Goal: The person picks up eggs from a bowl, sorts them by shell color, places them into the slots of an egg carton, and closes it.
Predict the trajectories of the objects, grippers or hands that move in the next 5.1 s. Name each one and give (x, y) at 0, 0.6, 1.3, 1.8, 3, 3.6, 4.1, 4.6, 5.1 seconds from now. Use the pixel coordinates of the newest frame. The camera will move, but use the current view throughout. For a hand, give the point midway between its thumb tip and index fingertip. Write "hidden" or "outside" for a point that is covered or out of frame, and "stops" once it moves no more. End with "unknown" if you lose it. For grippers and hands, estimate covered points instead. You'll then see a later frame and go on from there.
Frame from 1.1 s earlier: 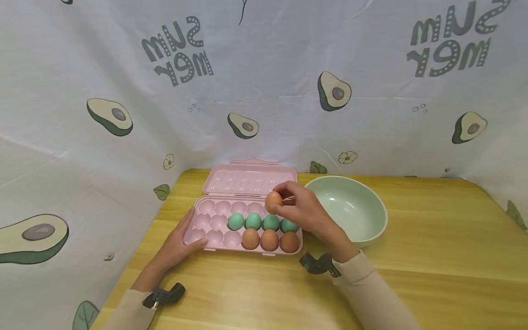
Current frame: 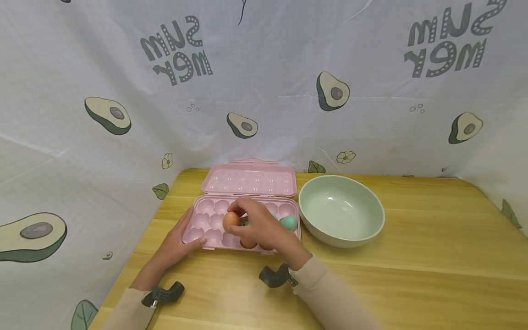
brown egg: (231, 221) (232, 227) (230, 238) stops
right hand: (237, 223) (239, 230) (239, 233) (240, 232) (260, 203) (281, 177) (298, 155) stops

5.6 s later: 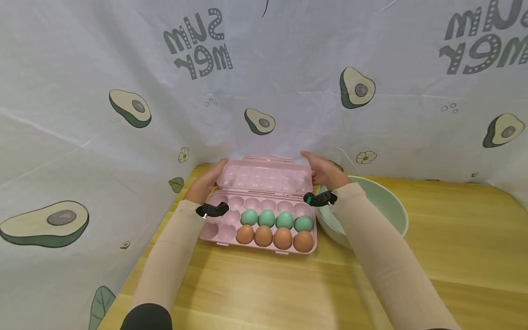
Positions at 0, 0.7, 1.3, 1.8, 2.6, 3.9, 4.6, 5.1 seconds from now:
pink plastic egg carton with hinged lid: (262, 199) (263, 195) (264, 191) (264, 188) (263, 191) (260, 209) (260, 212) (259, 215)
left hand: (237, 163) (235, 156) (229, 150) (225, 146) (217, 153) (217, 192) (236, 220) (238, 229)
right hand: (317, 158) (320, 148) (330, 141) (331, 138) (333, 150) (323, 202) (307, 229) (300, 235)

